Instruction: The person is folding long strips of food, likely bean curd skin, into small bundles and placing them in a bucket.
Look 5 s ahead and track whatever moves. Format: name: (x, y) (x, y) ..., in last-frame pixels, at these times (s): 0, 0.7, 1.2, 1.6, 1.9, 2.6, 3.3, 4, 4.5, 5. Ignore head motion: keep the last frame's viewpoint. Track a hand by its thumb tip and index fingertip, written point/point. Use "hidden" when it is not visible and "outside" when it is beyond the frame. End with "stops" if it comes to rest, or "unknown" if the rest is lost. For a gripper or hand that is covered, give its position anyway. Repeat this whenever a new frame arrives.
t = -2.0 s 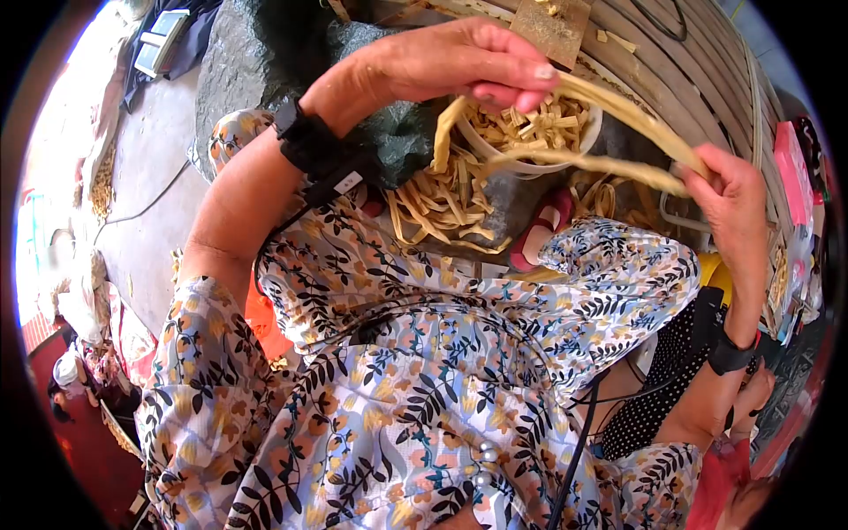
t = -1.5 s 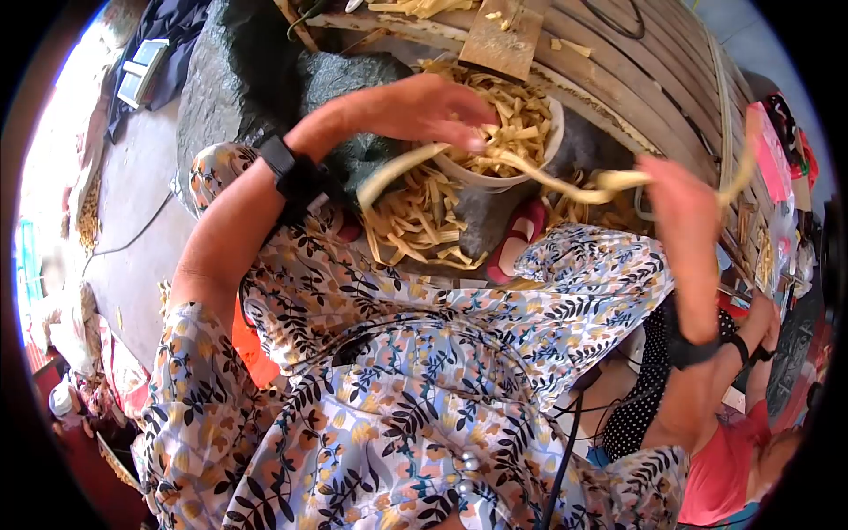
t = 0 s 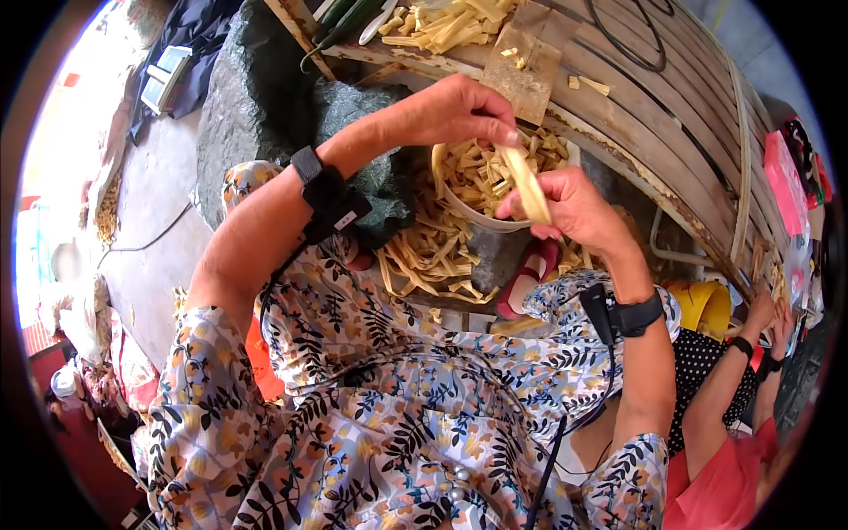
long bean curd skin strip: (522, 179) (544, 120) (537, 113) (557, 115) (539, 119) (527, 114) (522, 31) (435, 97) (439, 109) (520, 156)
bean curd skin knot: hidden hidden hidden hidden hidden (568, 100) (580, 43) (576, 66) hidden hidden
left hand: (515, 136)/(509, 138) (529, 115)/(538, 123) (539, 116)/(518, 127) (542, 110)/(544, 136) (521, 115)/(521, 141) (513, 108)/(507, 132) (517, 28)/(512, 43) (496, 22)/(495, 27) (531, 138)/(539, 125) (498, 114)/(498, 116)
right hand: (525, 192)/(513, 197) (528, 120)/(536, 98) (535, 125)/(532, 124) (595, 102)/(589, 94) (571, 105)/(563, 100) (549, 107)/(546, 106) (590, 35)/(572, 41) (588, 61)/(576, 71) (553, 98)/(552, 113) (522, 166)/(517, 170)

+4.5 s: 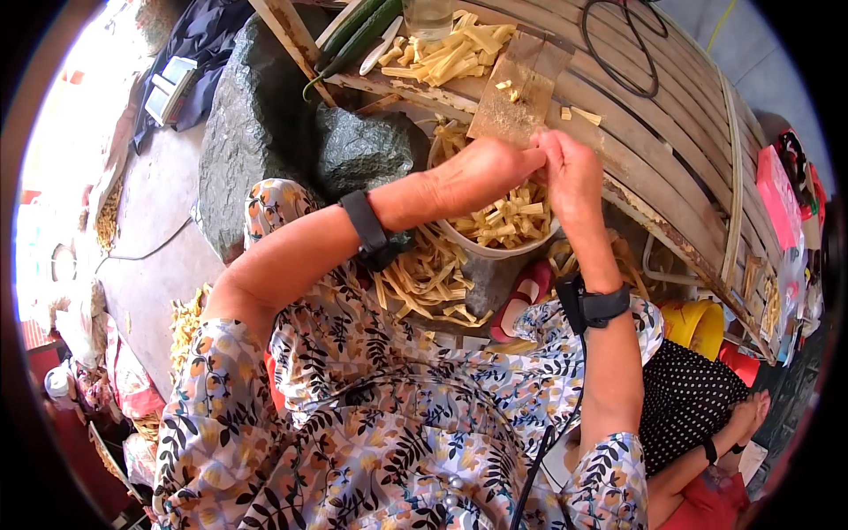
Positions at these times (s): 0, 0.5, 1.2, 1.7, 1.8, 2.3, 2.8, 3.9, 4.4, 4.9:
long bean curd skin strip: (439, 146) (513, 191) (536, 163) (528, 189) (526, 184) (535, 155) (527, 155) (511, 159) (526, 69) (433, 140)
bean curd skin knot: hidden hidden hidden hidden hidden hidden hidden (548, 143) (583, 82) (567, 94)
left hand: (523, 175)/(531, 162) (493, 154)/(493, 154) (508, 151)/(508, 163) (511, 167)/(509, 184) (518, 178)/(521, 195) (518, 148)/(524, 156) (521, 155)/(514, 148) (500, 155)/(502, 173) (508, 68)/(504, 72) (499, 67)/(494, 72)
right hand: (544, 137)/(543, 150) (514, 200)/(510, 204) (548, 202)/(512, 185) (506, 201)/(492, 171) (505, 197)/(499, 166) (533, 157)/(537, 137) (520, 166)/(519, 157) (530, 155)/(525, 156) (574, 77)/(569, 88) (555, 87)/(553, 98)

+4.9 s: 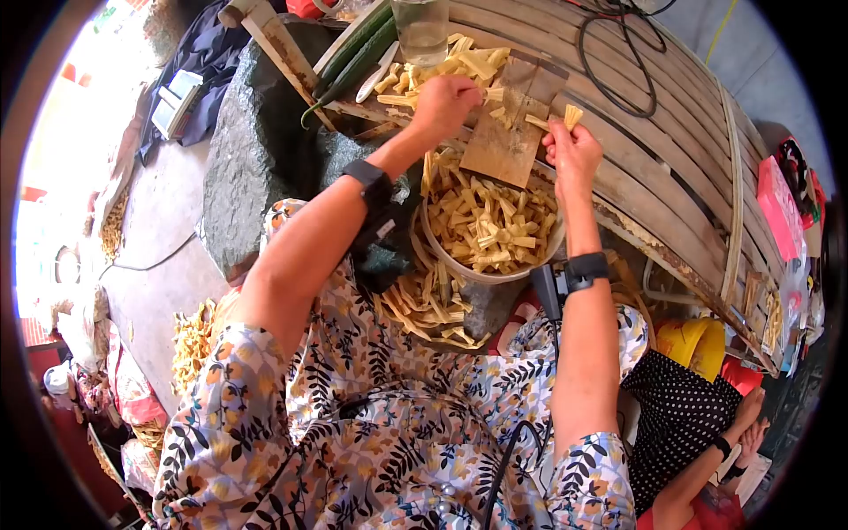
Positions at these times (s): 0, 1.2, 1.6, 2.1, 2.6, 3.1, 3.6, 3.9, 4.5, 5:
long bean curd skin strip: (428, 170) (499, 212) (506, 224) (510, 220) (509, 204) (510, 203) (496, 213) (501, 210) (504, 157) (433, 164)
bean curd skin knot: hidden hidden hidden hidden hidden hidden (541, 203) (539, 197) (566, 156) (568, 104)
left hand: (492, 97)/(488, 101) (482, 211)/(490, 202) (483, 228)/(485, 214) (498, 217)/(513, 237) (500, 191)/(500, 199) (501, 193)/(503, 203) (498, 210)/(499, 229) (490, 204)/(485, 223) (487, 158)/(485, 168) (493, 87)/(494, 92)
right hand: (547, 115)/(545, 126) (531, 208)/(523, 210) (518, 218)/(516, 223) (495, 225)/(490, 205) (504, 210)/(510, 199) (535, 198)/(534, 192) (509, 211)/(505, 203) (521, 204)/(515, 196) (554, 154)/(540, 154) (558, 97)/(551, 98)

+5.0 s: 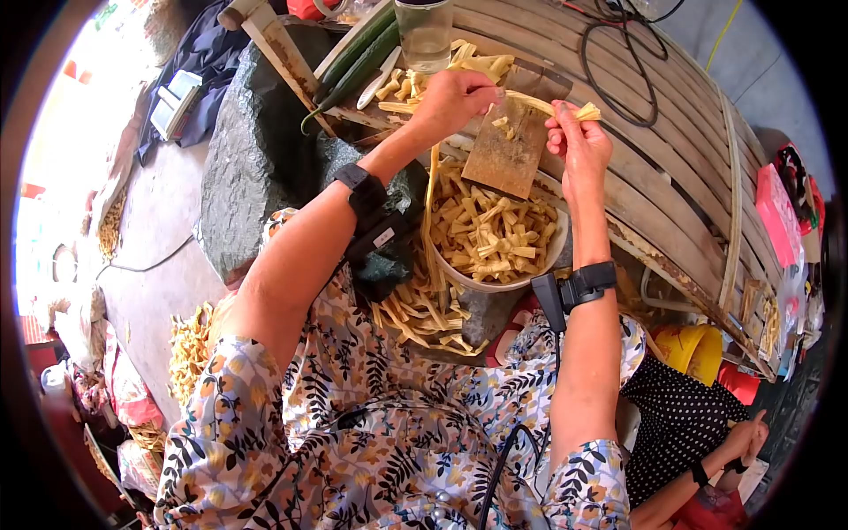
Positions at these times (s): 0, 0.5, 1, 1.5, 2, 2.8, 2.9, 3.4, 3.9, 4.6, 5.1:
long bean curd skin strip: (433, 172) (430, 180) (437, 233) (509, 201) (503, 185) (496, 255) (511, 256) (527, 244) (526, 210) (519, 208) (511, 213)
bean curd skin knot: (572, 113) (560, 135) hidden hidden hidden hidden hidden hidden hidden hidden hidden
left hand: (496, 94)/(496, 99) (483, 109)/(487, 114) (496, 190)/(504, 198) (500, 210)/(504, 215) (489, 186)/(492, 181) (480, 224)/(483, 227) (489, 221)/(492, 233) (515, 219)/(504, 255) (508, 204)/(519, 215) (512, 202)/(513, 220) (497, 213)/(494, 236)
right hand: (562, 106)/(555, 106) (549, 138)/(544, 136) (551, 185)/(547, 176) (548, 190)/(547, 183) (549, 206)/(540, 185) (480, 282)/(471, 279) (489, 289)/(474, 280) (497, 262)/(490, 226) (512, 211)/(524, 186) (549, 198)/(547, 190) (565, 195)/(556, 189)

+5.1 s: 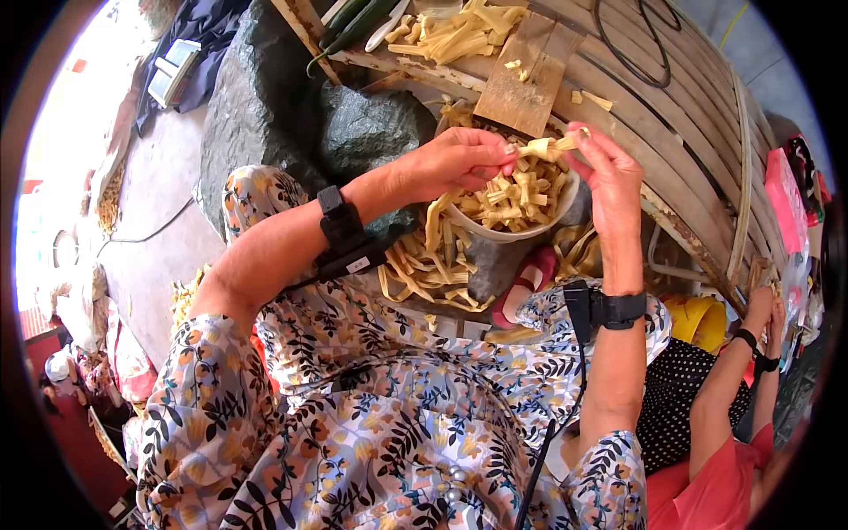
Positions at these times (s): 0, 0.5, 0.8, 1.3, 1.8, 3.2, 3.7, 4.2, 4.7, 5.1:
long bean curd skin strip: (527, 150) (526, 145) (517, 133) (438, 112) (433, 128) (513, 177) (551, 153) (537, 139) (533, 141) (525, 148)
bean curd skin knot: hidden (571, 128) (586, 118) (592, 60) (579, 77) hidden hidden hidden hidden hidden
left hand: (513, 148)/(509, 172) (509, 141)/(504, 164) (503, 135)/(506, 151) (506, 33)/(502, 41) (494, 43)/(488, 48) (498, 148)/(502, 149) (542, 151)/(541, 181) (524, 122)/(531, 134) (527, 130)/(526, 154) (515, 146)/(517, 169)
right hand: (583, 135)/(574, 129) (554, 136)/(548, 137) (575, 116)/(560, 128) (586, 54)/(572, 56) (576, 70)/(567, 80) (515, 191)/(501, 197) (540, 153)/(524, 134) (529, 148)/(536, 137) (564, 136)/(561, 126) (546, 143)/(536, 136)

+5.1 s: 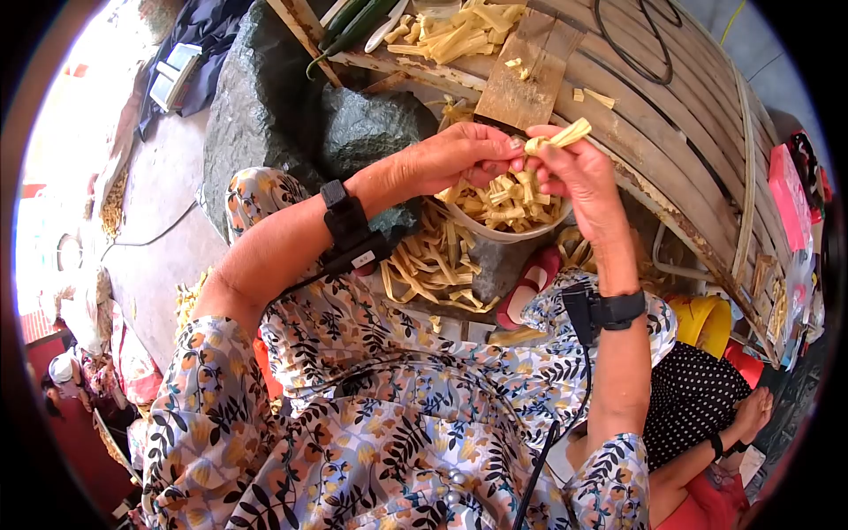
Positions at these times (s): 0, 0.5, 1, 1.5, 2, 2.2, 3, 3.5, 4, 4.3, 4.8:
long bean curd skin strip: (527, 148) (522, 132) (532, 35) (442, 107) (504, 115) (531, 139) (523, 198) (562, 135) (543, 142) (529, 147) (542, 141)
bean curd skin knot: (559, 138) (566, 112) (594, 45) (590, 66) hidden hidden hidden hidden hidden hidden hidden
left hand: (517, 147)/(519, 170) (507, 133)/(507, 151) (522, 35)/(519, 42) (498, 38)/(499, 46) (508, 112)/(525, 119) (519, 144)/(526, 141) (507, 180)/(503, 171) (542, 145)/(544, 175) (526, 138)/(533, 152) (525, 136)/(523, 144) (527, 131)/(527, 139)
right hand: (549, 143)/(539, 136) (554, 126)/(544, 127) (591, 45)/(576, 45) (587, 65)/(575, 67) (550, 133)/(547, 127) (551, 125)/(546, 120) (527, 199)/(516, 203) (554, 152)/(528, 135) (531, 149)/(537, 128) (525, 149)/(528, 149) (566, 137)/(560, 127)

